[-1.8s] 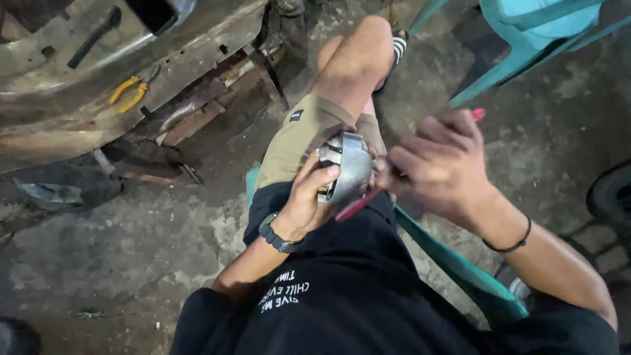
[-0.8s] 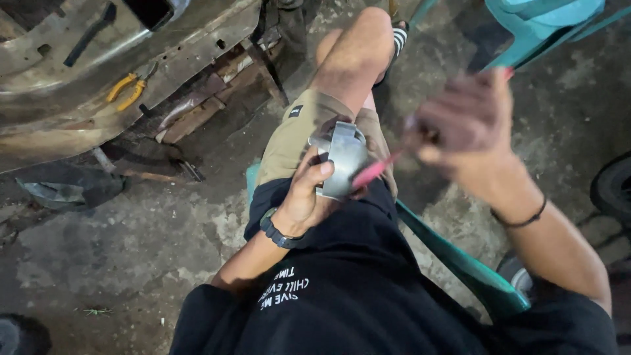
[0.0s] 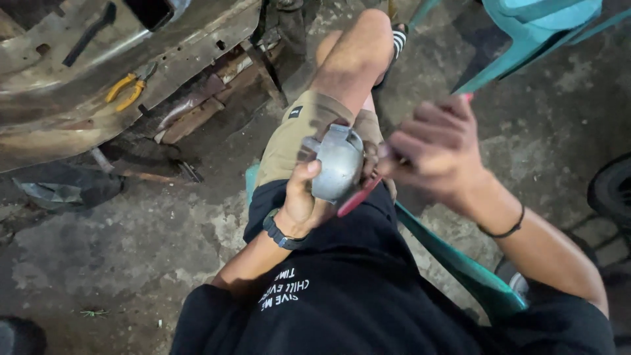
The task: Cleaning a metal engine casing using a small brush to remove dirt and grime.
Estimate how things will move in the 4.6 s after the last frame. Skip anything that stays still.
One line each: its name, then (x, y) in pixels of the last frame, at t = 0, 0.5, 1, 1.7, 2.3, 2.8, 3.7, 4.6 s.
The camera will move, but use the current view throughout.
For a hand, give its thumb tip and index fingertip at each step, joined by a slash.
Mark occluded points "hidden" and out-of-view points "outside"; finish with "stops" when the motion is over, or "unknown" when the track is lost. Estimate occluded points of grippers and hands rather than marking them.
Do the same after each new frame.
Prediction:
silver metal engine casing: (336, 164) (333, 164) (330, 168) (335, 167) (333, 166) (323, 159) (324, 157) (334, 164)
pink toothbrush: (402, 158) (408, 156) (424, 137) (401, 162) (399, 158) (389, 151) (384, 183) (396, 171)
left hand: (317, 163)/(356, 147) (309, 162)/(341, 137) (308, 165)/(343, 144) (315, 167)/(346, 142) (317, 165)/(327, 146) (301, 144)/(331, 137) (309, 149)/(323, 124) (323, 156)/(337, 125)
right hand: (387, 133)/(406, 160) (383, 144)/(421, 157) (412, 117)/(435, 147) (394, 144)/(412, 162) (385, 145)/(410, 155) (375, 165)/(385, 147) (383, 185)/(379, 180) (393, 182)/(388, 167)

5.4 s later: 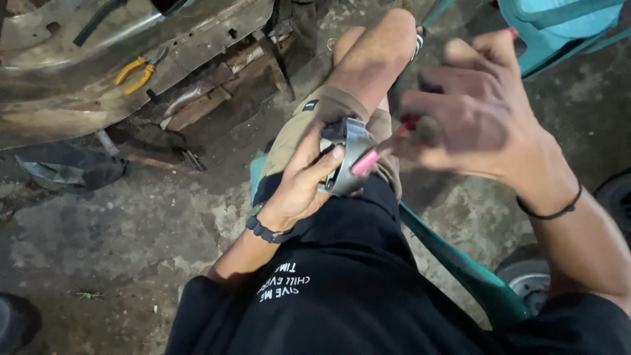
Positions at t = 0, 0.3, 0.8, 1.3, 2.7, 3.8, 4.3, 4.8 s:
pink toothbrush: (424, 110) (418, 112) (429, 110) (405, 135) (425, 138) (442, 124) (413, 155) (429, 142)
left hand: (342, 149)/(349, 116) (339, 147)/(347, 116) (339, 146)/(343, 107) (341, 148)/(342, 108) (350, 158)/(355, 122) (360, 168)/(360, 125) (363, 171)/(363, 128) (360, 167)/(359, 125)
right hand: (377, 152)/(411, 134) (375, 160)/(406, 126) (365, 189)/(407, 130) (359, 198)/(391, 139) (370, 198)/(408, 147) (375, 187)/(419, 147) (368, 211)/(401, 166) (378, 202)/(417, 162)

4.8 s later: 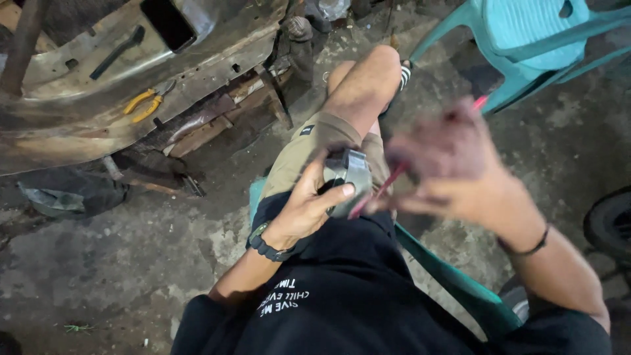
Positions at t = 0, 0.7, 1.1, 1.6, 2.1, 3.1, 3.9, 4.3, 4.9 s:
pink toothbrush: (414, 158) (399, 175) (421, 148) (397, 177) (415, 161) (404, 173) (413, 171) (405, 176) (406, 175)
right hand: (371, 213)/(405, 176) (364, 224)/(389, 185) (370, 199)/(407, 163) (358, 225)/(393, 182) (364, 209)/(399, 175) (359, 220)/(398, 176) (360, 218)/(391, 172) (358, 220)/(384, 179) (359, 214)/(388, 181)

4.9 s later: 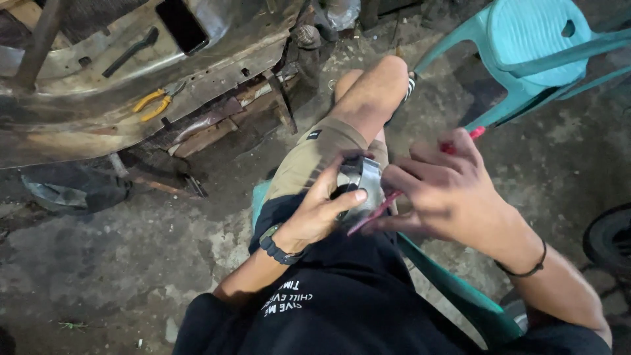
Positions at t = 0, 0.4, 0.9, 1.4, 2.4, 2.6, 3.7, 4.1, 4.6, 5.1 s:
pink toothbrush: (414, 182) (428, 166) (413, 182) (431, 161) (416, 181) (431, 162) (439, 159) (419, 181) (434, 159) (430, 166)
right hand: (366, 218)/(396, 188) (381, 219)/(420, 181) (371, 231)/(409, 189) (382, 219)/(425, 180) (366, 224)/(383, 183) (387, 212)/(414, 171) (380, 202)/(419, 173) (375, 218)/(410, 188) (380, 201)/(420, 179) (380, 215)/(415, 183)

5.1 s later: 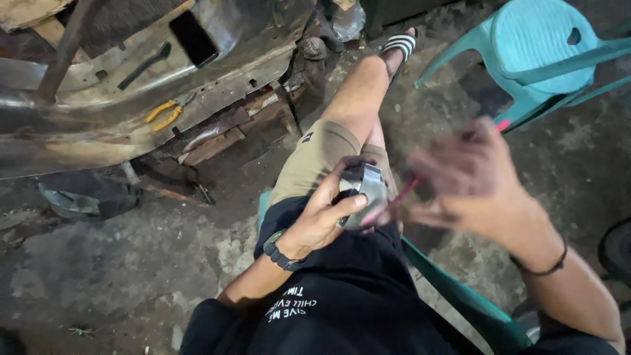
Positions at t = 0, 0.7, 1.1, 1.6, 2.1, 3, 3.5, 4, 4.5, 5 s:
silver metal engine casing: (363, 195) (362, 195) (364, 196) (360, 197) (359, 193) (354, 198) (355, 195) (358, 196) (356, 193) (337, 152)
pink toothbrush: (431, 174) (419, 187) (436, 174) (427, 189) (409, 206) (434, 165) (439, 158) (432, 166) (417, 170) (394, 176)
left hand: (365, 197)/(372, 162) (364, 196)/(372, 163) (366, 196)/(373, 163) (363, 197)/(371, 163) (357, 188)/(360, 156) (356, 188)/(361, 157) (358, 192)/(365, 162) (358, 194)/(365, 164) (355, 188)/(364, 161) (319, 141)/(331, 123)
right hand: (382, 222)/(417, 190) (378, 229)/(413, 196) (384, 214)/(419, 193) (389, 215)/(414, 201) (388, 216)/(390, 203) (385, 198)/(395, 190) (437, 148)/(422, 169) (423, 170)/(409, 194) (387, 167)/(396, 182) (364, 167)/(372, 138)

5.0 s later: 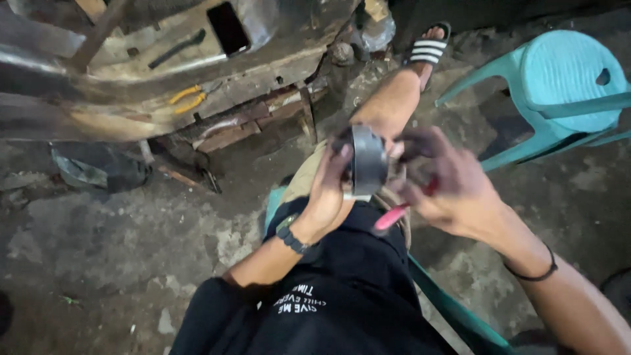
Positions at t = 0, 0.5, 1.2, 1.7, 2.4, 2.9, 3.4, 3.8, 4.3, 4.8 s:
silver metal engine casing: (366, 162) (368, 103) (397, 116) (376, 168) (366, 196) (369, 199) (369, 204) stops
pink toothbrush: (422, 194) (387, 133) (414, 140) (397, 194) (451, 157) (451, 159) (455, 160) (420, 190) (430, 195) (439, 184)
left hand: (349, 149)/(362, 133) (298, 87)/(315, 53) (247, 43)/(223, 35) (350, 146)/(383, 155) (365, 190)/(382, 180) (366, 197)/(385, 189) (365, 202)/(384, 185) (364, 203)/(383, 189) (365, 203)/(383, 184) (365, 201)/(379, 190)
right hand: (394, 181)/(404, 153) (364, 115)/(369, 77) (394, 123)/(403, 91) (377, 179)/(381, 135) (416, 162)/(442, 179) (415, 162)/(445, 185) (414, 169)/(439, 183) (387, 197)/(416, 202) (397, 205)/(418, 198) (414, 170)/(407, 197)

